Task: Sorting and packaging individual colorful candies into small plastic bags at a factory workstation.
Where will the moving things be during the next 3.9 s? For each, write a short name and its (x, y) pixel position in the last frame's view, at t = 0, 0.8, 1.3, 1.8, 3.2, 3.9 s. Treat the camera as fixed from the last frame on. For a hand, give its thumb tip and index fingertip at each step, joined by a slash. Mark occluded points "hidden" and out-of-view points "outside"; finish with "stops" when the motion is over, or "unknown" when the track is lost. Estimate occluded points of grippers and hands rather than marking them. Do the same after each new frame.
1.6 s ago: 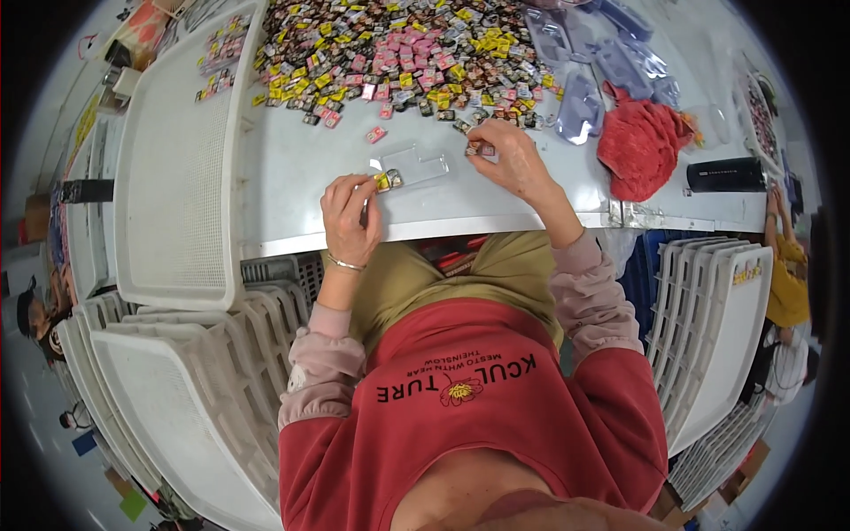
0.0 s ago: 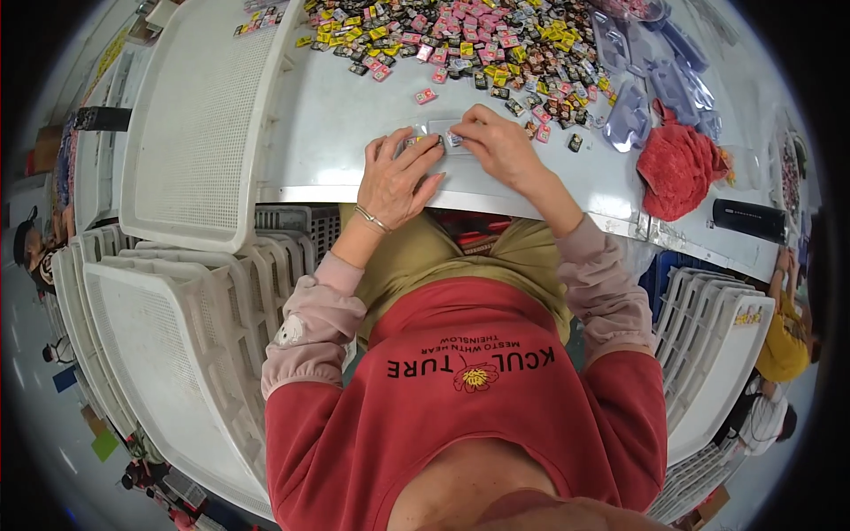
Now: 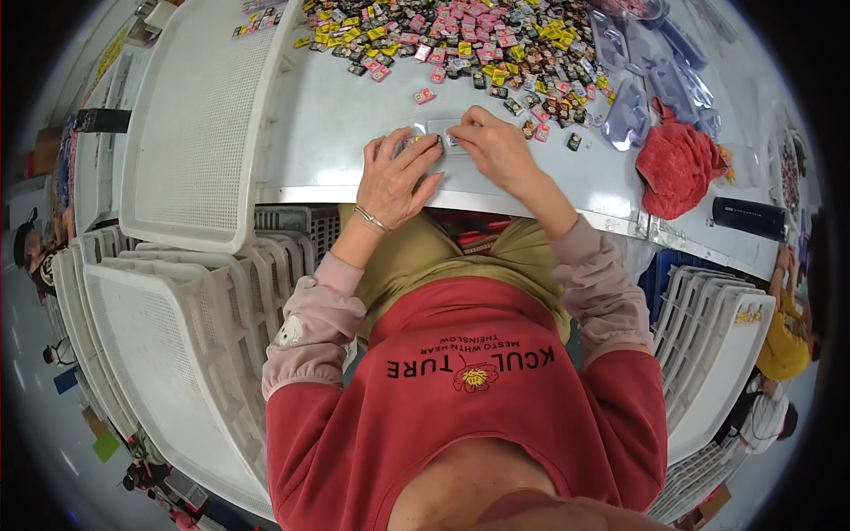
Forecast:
brown wrapped candy: hidden (529, 129) (467, 144) (460, 146) stops
pink wrapped candy: hidden hidden hidden hidden (516, 133) (498, 126)
left hand: (435, 176)/(439, 149) (406, 151)/(403, 132) (442, 167)/(446, 143) (447, 169)/(446, 135) (433, 161)/(430, 131) (322, 114)/(324, 95)
right hand: (461, 145)/(453, 133) (518, 137)/(515, 116) (472, 150)/(462, 133) (465, 153)/(463, 134) (511, 140)/(507, 115) (498, 131)/(486, 111)

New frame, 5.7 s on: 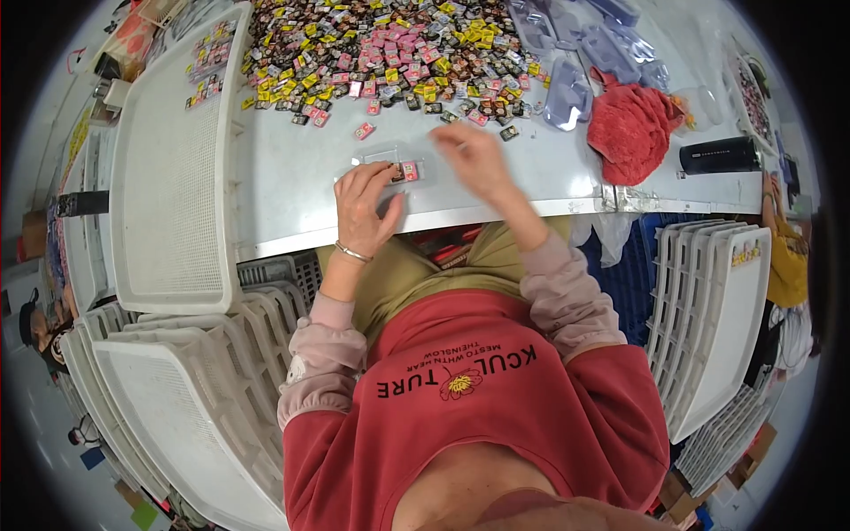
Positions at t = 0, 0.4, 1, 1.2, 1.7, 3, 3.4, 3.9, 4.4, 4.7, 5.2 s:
black wrapped candy: (449, 117) (442, 111) (432, 141) (428, 143) (424, 146) (423, 161) stops
yellow wrapped candy: hidden hidden hidden hidden hidden hidden hidden (392, 75) (392, 75) (401, 73) (376, 155)
left hand: (397, 193)/(395, 167) (354, 181)/(351, 155) (419, 188)/(416, 168) (408, 182)/(409, 168) (368, 188)/(372, 173) (405, 191)/(407, 161) (404, 193)/(406, 161) (315, 182)/(299, 152) (369, 190)/(368, 163) (321, 168)/(323, 151) (374, 189)/(351, 154)
right hand: (447, 140)/(440, 132) (464, 124)/(441, 108) (437, 134)/(433, 131) (437, 135)/(431, 132) (428, 146)/(419, 139) (433, 162)/(438, 157) (429, 168)/(422, 159) (434, 175)/(423, 148) (415, 93)/(402, 74) (404, 77)/(400, 64) (384, 159)/(371, 149)

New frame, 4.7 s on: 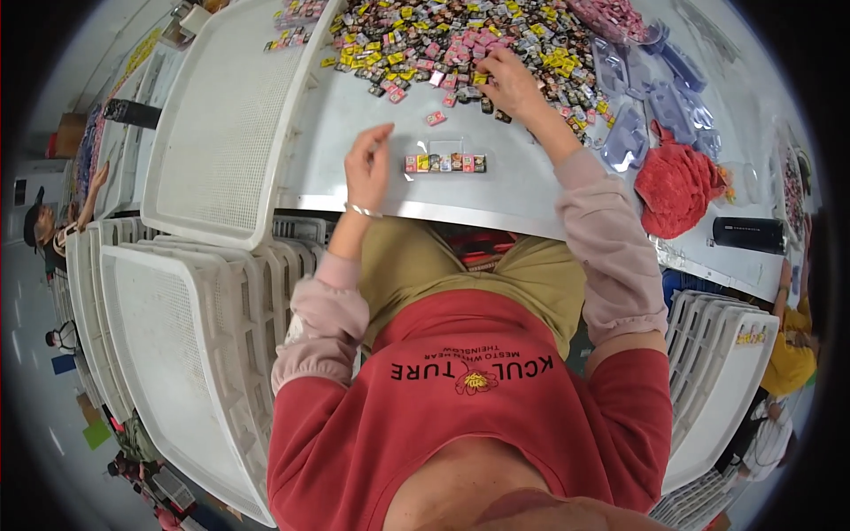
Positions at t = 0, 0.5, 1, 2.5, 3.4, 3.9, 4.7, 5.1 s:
yellow wrapped candy: (479, 78) (439, 145) hidden (430, 149) stops
pink wrapped candy: (434, 118) (434, 118) (434, 118) (452, 135) (453, 136) (443, 155) (442, 149) (442, 149)
pale blue-gray wrapped candy: hidden hidden hidden hidden hidden hidden (475, 111) (442, 122)
left hand: (384, 143)/(390, 128) (428, 177)/(416, 138) (437, 182)/(428, 144) (438, 186)/(426, 143) (432, 183)/(434, 155) (435, 187)/(437, 162) (434, 183)/(412, 132) (415, 131)/(418, 124)
right hand: (481, 83)/(480, 70) (444, 152)/(435, 140) (454, 153)/(436, 146) (457, 131)/(452, 127) (456, 133)/(451, 126) (446, 149)/(444, 144) (484, 109)/(479, 106) (458, 119)/(449, 112)

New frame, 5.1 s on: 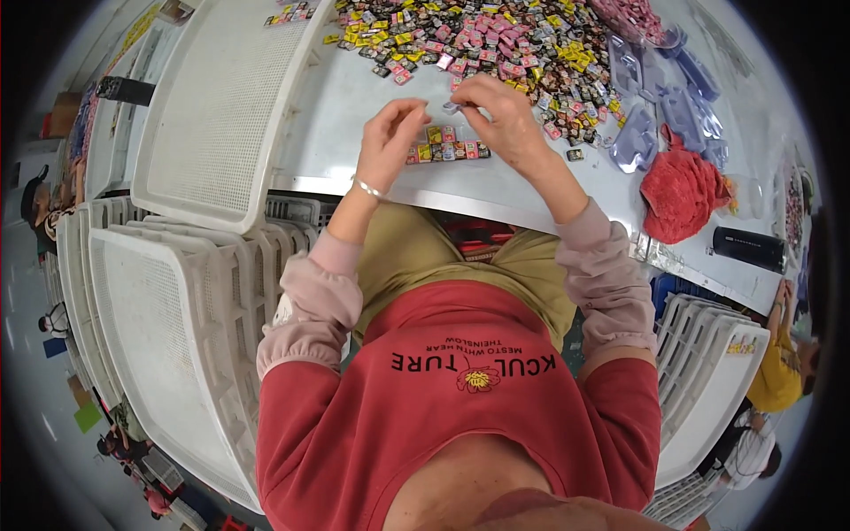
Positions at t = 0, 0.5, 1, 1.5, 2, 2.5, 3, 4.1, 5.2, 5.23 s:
clear plastic blister tray: (446, 147) (446, 147) (446, 147) (446, 147) (446, 147) (450, 146) (430, 136) (292, 14) hidden hidden
brown wrapped candy: (460, 150) (460, 150) (460, 150) (460, 150) (457, 149) (455, 148) (436, 139) hidden hidden hidden
pink wrapped candy: (471, 150) (471, 150) (471, 150) (471, 150) (469, 149) (466, 147) (448, 137) (303, 16) hidden hidden
black wrapped candy: (483, 150) (483, 150) (483, 150) (482, 149) (480, 147) (479, 146) (461, 136) (312, 14) hidden hidden
pale blue-gray wrapped candy: (450, 108) (454, 116) (468, 128) (458, 134) (456, 136) hidden hidden hidden hidden hidden
left hand: (420, 115)/(423, 108) (442, 117)/(444, 111) (448, 170)/(433, 120) (446, 171)/(442, 134) (443, 173)/(441, 136) (449, 168)/(457, 117) (430, 155)/(443, 99) (285, 28)/outside (285, 31)/(285, 36) (293, 29)/(293, 35)
right hand: (467, 105)/(458, 98) (464, 121)/(459, 100) (466, 121)/(466, 115) (468, 136)/(462, 132) (464, 152)/(462, 142) (496, 138)/(501, 120) (471, 130)/(472, 121) (491, 125)/(488, 124) (601, 119)/(605, 114) (611, 130)/(617, 127)

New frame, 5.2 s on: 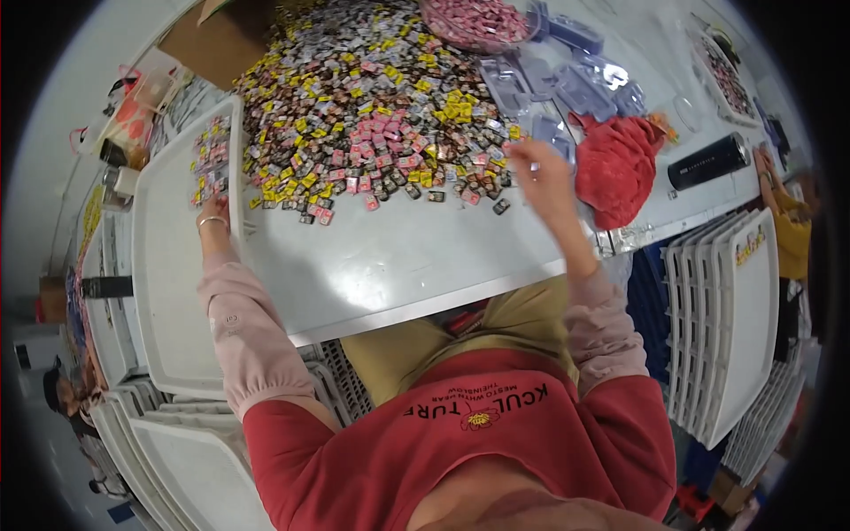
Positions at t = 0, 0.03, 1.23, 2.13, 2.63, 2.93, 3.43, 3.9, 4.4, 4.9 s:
clear plastic blister tray: (554, 138) (554, 138) (570, 150) (400, 261) (399, 263) (394, 266) (396, 253) stops
black wrapped candy: (501, 206) (501, 206) (501, 206) (501, 206) (506, 204) (419, 251) (390, 261) (386, 257) (388, 262) (379, 273)
left hand: (216, 189)/(218, 194) (222, 185)/(224, 189) (210, 198)/(224, 201) (380, 261)/(351, 250) (357, 270)/(348, 257) (368, 288)/(358, 274) (381, 287)/(373, 278) (397, 285)/(381, 269) (404, 279)/(373, 255) (401, 283)/(376, 255)
right hand: (511, 157)/(512, 149) (525, 159)/(530, 151) (582, 142)/(585, 144) (507, 207)/(502, 201) (498, 206)/(502, 183) (421, 256)/(413, 237) (393, 250)/(385, 246) (395, 247)/(389, 240) (391, 256)/(389, 246) (393, 249)/(394, 247)

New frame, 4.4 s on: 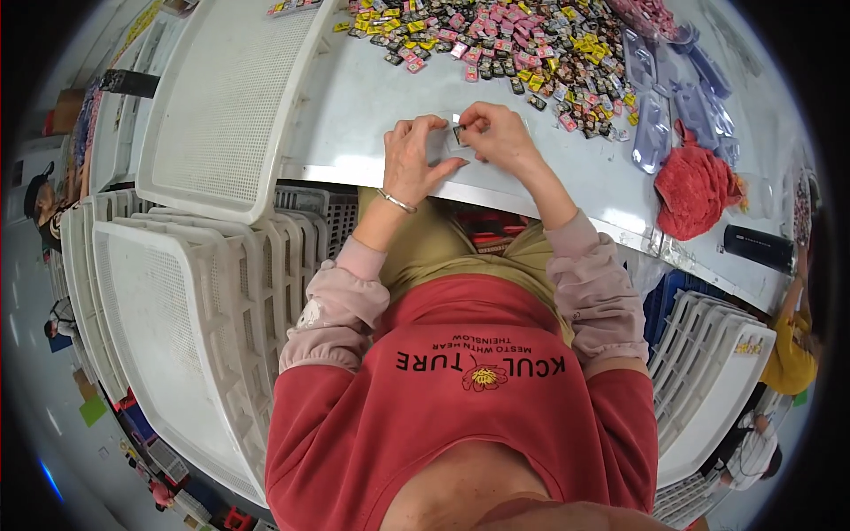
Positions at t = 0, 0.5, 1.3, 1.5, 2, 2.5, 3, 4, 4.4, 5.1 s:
clear plastic blister tray: (453, 138) (458, 139) (478, 138) stops
pink wrapped candy: hidden hidden hidden hidden (517, 65) (464, 139) (459, 142) (460, 143) (455, 139) (455, 139)
yellow wrapped candy: hidden hidden hidden hidden hidden hidden hidden (534, 81) (534, 81) (498, 121)
left hand: (460, 162)/(443, 124) (455, 165)/(445, 125) (444, 163)/(442, 137) (443, 163)/(444, 139) (438, 162)/(448, 145) (441, 161)/(448, 144) (443, 161)/(449, 146) (443, 159)/(452, 145) (436, 163)/(451, 144) (443, 168)/(455, 144)
right hand: (459, 134)/(459, 125) (464, 129)/(465, 128) (525, 114)/(519, 101) (547, 111)/(544, 97) (516, 72)/(513, 57) (471, 146)/(467, 127) (471, 142)/(467, 131) (460, 131)/(461, 131) (496, 115)/(492, 108) (502, 115)/(496, 113)

